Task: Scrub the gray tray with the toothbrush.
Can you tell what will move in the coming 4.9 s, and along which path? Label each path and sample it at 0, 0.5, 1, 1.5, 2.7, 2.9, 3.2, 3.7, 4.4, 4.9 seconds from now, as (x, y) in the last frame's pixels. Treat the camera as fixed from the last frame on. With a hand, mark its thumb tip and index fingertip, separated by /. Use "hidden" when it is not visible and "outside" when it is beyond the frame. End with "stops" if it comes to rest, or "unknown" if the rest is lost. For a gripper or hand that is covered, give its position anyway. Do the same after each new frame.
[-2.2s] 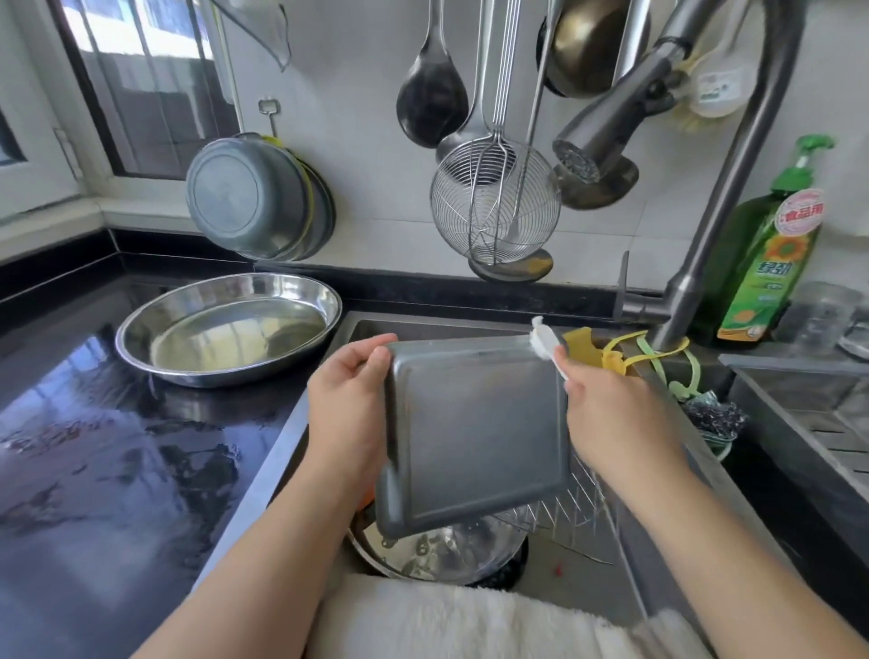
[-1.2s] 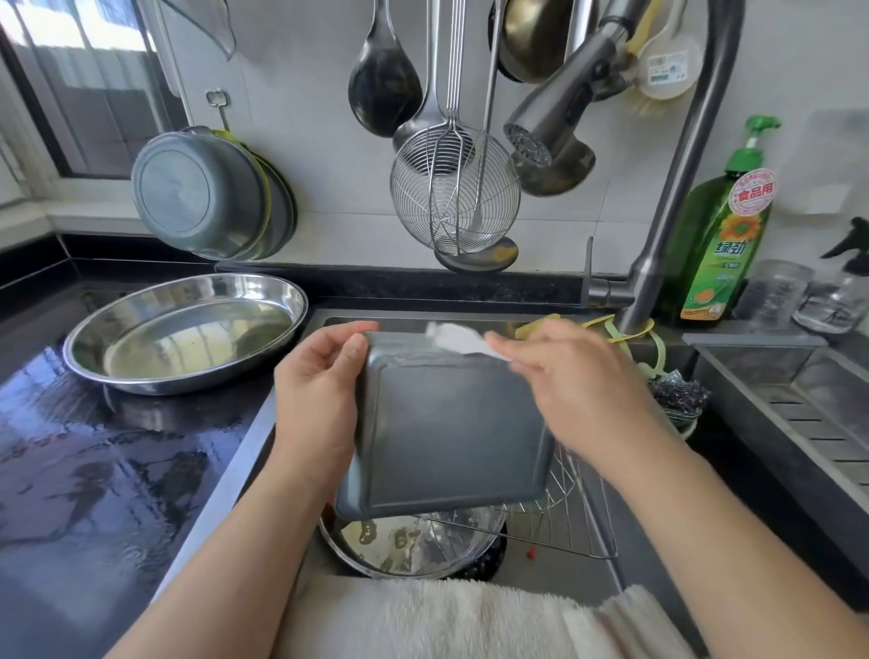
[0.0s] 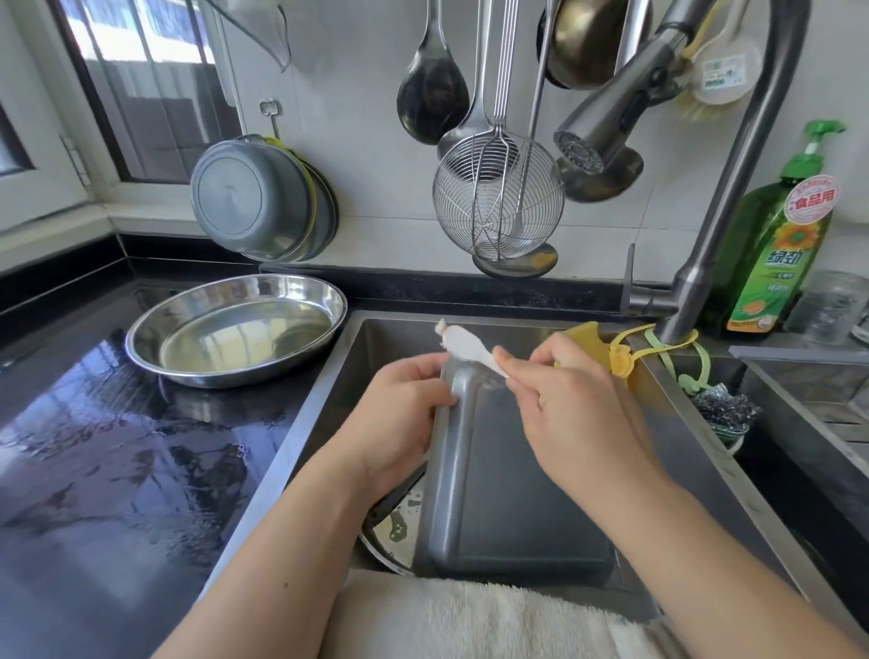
gray rectangular tray: (505, 473) (473, 425) (470, 393) (468, 399) (474, 434) (483, 424) (470, 397) (456, 386) (465, 392) (465, 403)
white toothbrush: (489, 361) (477, 350) (460, 389) (463, 421) (459, 402) (511, 470) (464, 433) (494, 459) (504, 477) (493, 487)
left hand: (458, 403)/(488, 378) (426, 347)/(437, 317) (441, 366)/(430, 312) (398, 347)/(430, 339) (424, 360)/(463, 376) (420, 368)/(448, 382) (409, 383)/(430, 375) (382, 384)/(393, 379) (379, 382)/(394, 388) (361, 381)/(381, 393)
right hand: (512, 376)/(493, 346) (503, 379)/(481, 335) (478, 412)/(455, 378) (488, 433)/(458, 397) (479, 410)/(455, 392) (523, 467)/(514, 493) (484, 434)/(452, 411) (511, 462)/(523, 478) (523, 475)/(544, 481) (506, 481)/(529, 484)

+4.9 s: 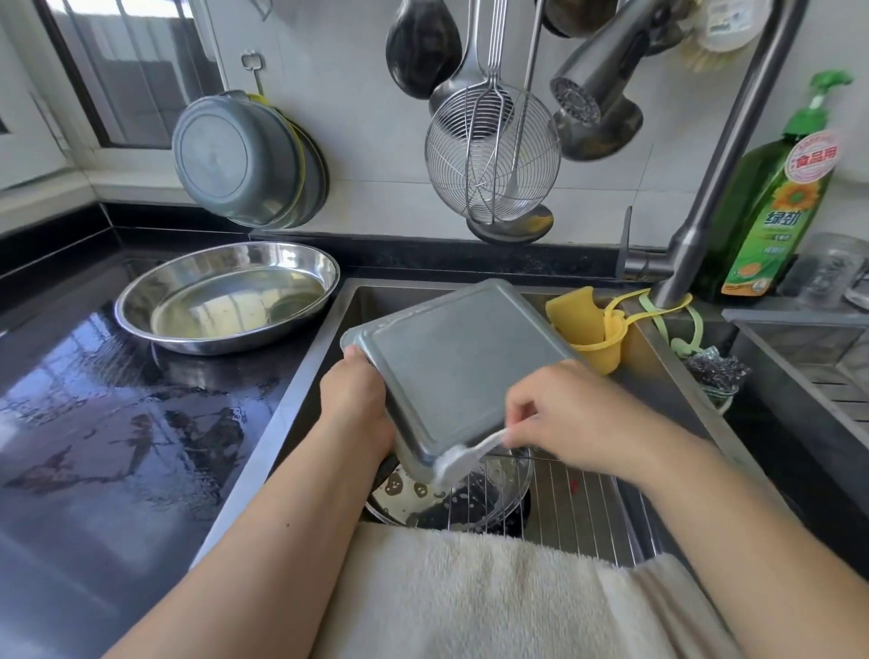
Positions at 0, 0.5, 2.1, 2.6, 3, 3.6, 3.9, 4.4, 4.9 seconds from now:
gray rectangular tray: (459, 367) (459, 352) (417, 329) (417, 330) (477, 354) (473, 341) (428, 327) (434, 331) (442, 337)
white toothbrush: (486, 446) (465, 450) (502, 377) (506, 375) (639, 350) (631, 352) (539, 361) (528, 370) (571, 369)
left hand: (355, 346)/(376, 358) (343, 345)/(371, 351) (326, 355)/(348, 361) (327, 337)/(345, 338) (359, 331)/(387, 338) (326, 322)/(390, 329) (419, 328)/(438, 323) (409, 337)/(402, 336) (418, 340)/(408, 329)
right hand: (498, 440)/(521, 442) (477, 444)/(502, 444) (522, 419)/(517, 433) (511, 398)/(513, 429) (627, 321)/(615, 345) (591, 348)/(589, 359) (505, 386)/(519, 408) (532, 371)/(561, 402) (568, 366)/(621, 395)

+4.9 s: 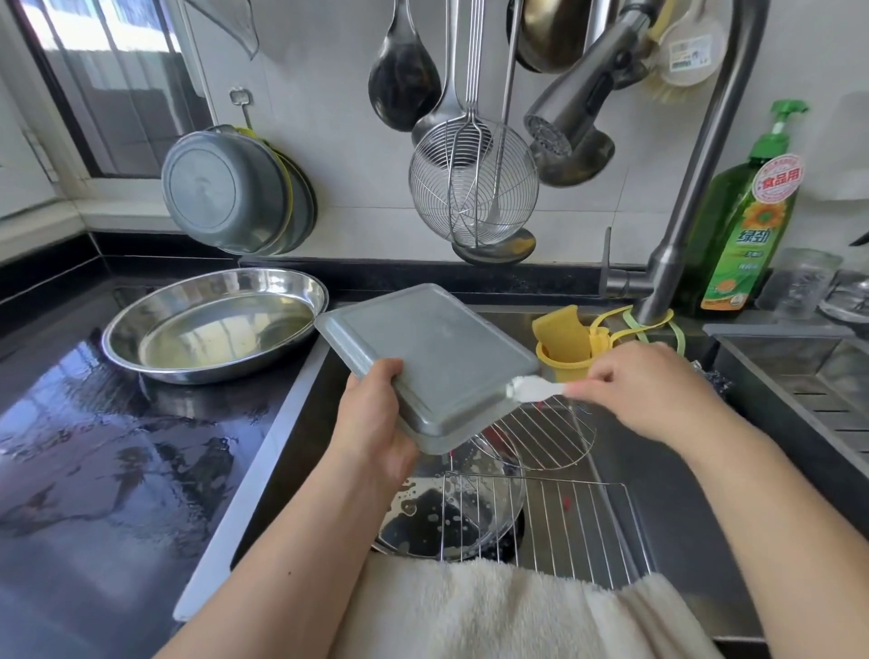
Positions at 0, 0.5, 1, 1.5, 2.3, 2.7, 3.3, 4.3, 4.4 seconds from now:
gray rectangular tray: (429, 360) (432, 361) (426, 361) (424, 356) (427, 356) (428, 357) (443, 357) (446, 380) (475, 391)
white toothbrush: (557, 389) (565, 388) (547, 397) (494, 427) (577, 378) (582, 373) (556, 378) (559, 395) (571, 384)
left hand: (406, 364)/(396, 353) (405, 365)/(397, 349) (402, 363)/(393, 342) (411, 365)/(407, 352) (392, 358)/(393, 350) (389, 361)/(393, 352) (398, 359)/(396, 334) (396, 375)/(400, 356) (418, 380)/(429, 361)
right hand: (554, 386)/(605, 413) (562, 373)/(600, 404) (542, 379)/(580, 411) (491, 411)/(533, 437) (576, 363)/(618, 403) (584, 368)/(617, 408) (563, 387)/(563, 418) (564, 404)/(586, 437) (571, 390)/(591, 421)

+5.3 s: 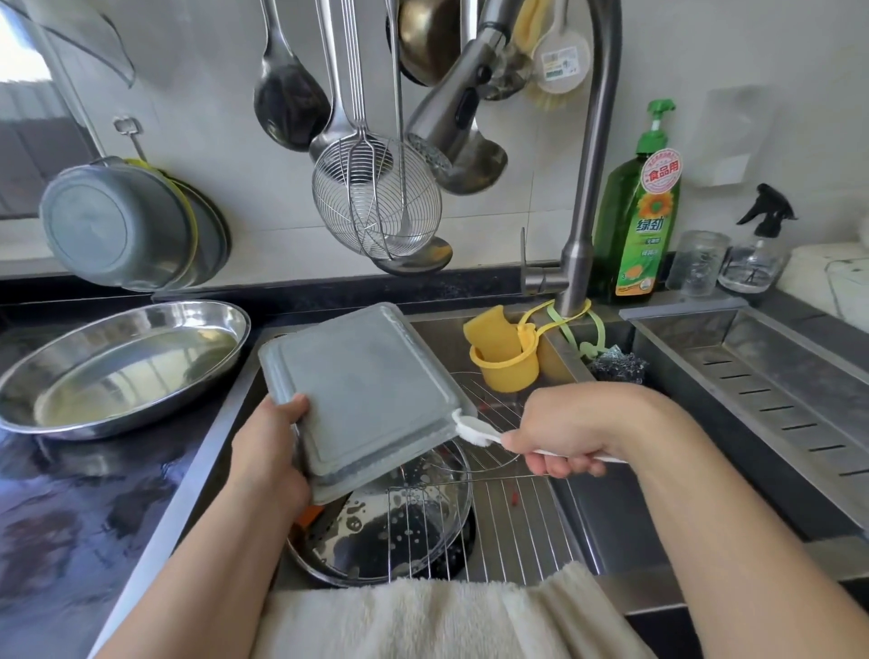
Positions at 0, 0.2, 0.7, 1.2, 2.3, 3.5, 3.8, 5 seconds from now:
gray rectangular tray: (364, 397) (359, 402) (421, 414) (424, 408) (433, 418) (417, 416) (419, 404) (412, 396)
white toothbrush: (498, 438) (517, 414) (484, 337) (399, 333) (436, 324) (404, 350) (482, 323) (441, 335)
left hand: (308, 400)/(307, 381) (304, 400)/(298, 379) (395, 439)/(397, 398) (406, 428)/(404, 380) (413, 427)/(408, 382) (389, 420)/(387, 358) (386, 414)/(381, 353) (372, 404)/(368, 350)
right hand: (507, 438)/(541, 468) (526, 413)/(552, 446) (492, 343)/(483, 313) (418, 362)/(392, 296) (455, 352)/(425, 296) (427, 376)/(395, 331) (504, 345)/(483, 305) (466, 357)/(444, 320)

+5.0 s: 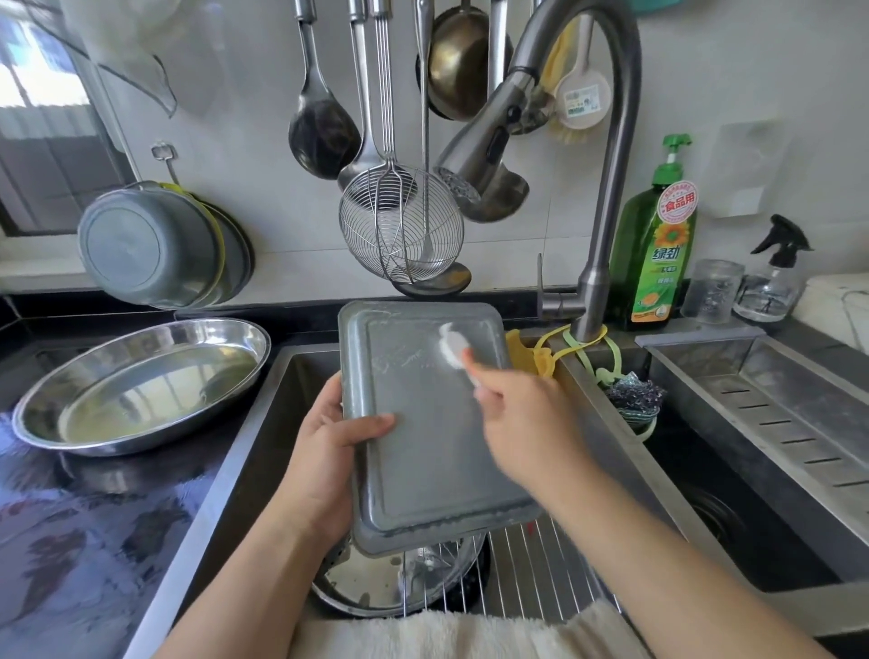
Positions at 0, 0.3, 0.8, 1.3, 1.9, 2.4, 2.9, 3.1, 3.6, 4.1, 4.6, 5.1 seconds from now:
gray rectangular tray: (434, 421) (430, 420) (426, 405) (428, 415) (447, 433) (421, 421) (419, 425) (421, 425) (414, 414) (426, 417) (427, 415) (418, 413)
white toothbrush: (463, 360) (495, 355) (387, 398) (393, 387) (384, 404) (400, 399) (386, 417) (381, 427) (391, 484) (426, 470) (444, 398) (467, 371)
left hand: (396, 429)/(391, 374) (390, 428)/(385, 372) (383, 420)/(380, 371) (399, 427)/(390, 373) (417, 438)/(418, 394) (383, 432)/(391, 368) (340, 380)/(405, 393) (339, 379)/(405, 392) (330, 380)/(397, 391) (334, 383)/(398, 388) (341, 381)/(402, 384) (328, 380)/(388, 379)
right hand: (488, 383)/(466, 346) (521, 374)/(498, 339) (418, 420)/(384, 377) (424, 409)/(394, 368) (415, 427)/(378, 388) (426, 409)/(386, 376) (422, 427)/(377, 405) (420, 427)/(372, 409) (444, 490)/(380, 477) (473, 465)/(417, 455) (477, 402)/(435, 380) (495, 380)/(456, 358)

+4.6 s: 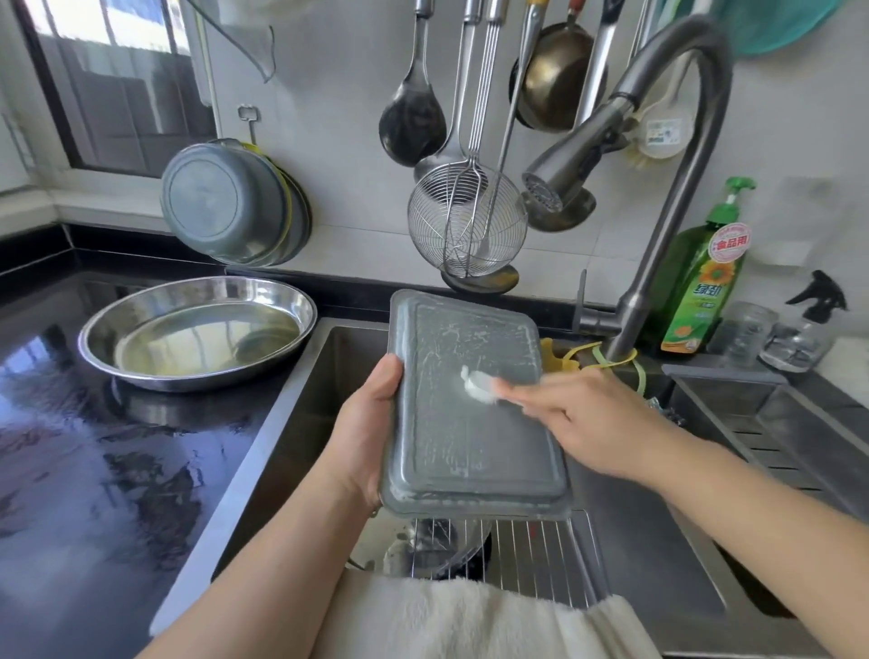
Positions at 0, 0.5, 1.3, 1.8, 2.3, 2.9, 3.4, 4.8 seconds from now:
gray rectangular tray: (471, 404) (463, 400) (417, 385) (427, 386) (445, 394) (456, 403) (422, 390) (453, 410)
white toothbrush: (492, 390) (513, 370) (464, 450) (423, 458) (413, 442) (428, 402) (423, 486) (584, 378)
left hand: (396, 358)/(451, 371) (385, 355)/(439, 364) (355, 355)/(383, 342) (361, 359)/(395, 353) (385, 353)/(439, 366) (353, 347)/(437, 345) (382, 358)/(397, 328) (378, 392)/(393, 392)
right hand: (522, 400)/(486, 372) (538, 382)/(505, 355) (482, 476)/(452, 425) (460, 477)/(428, 418) (444, 461)/(406, 414) (455, 420)/(420, 377) (447, 510)/(413, 451) (598, 398)/(578, 351)

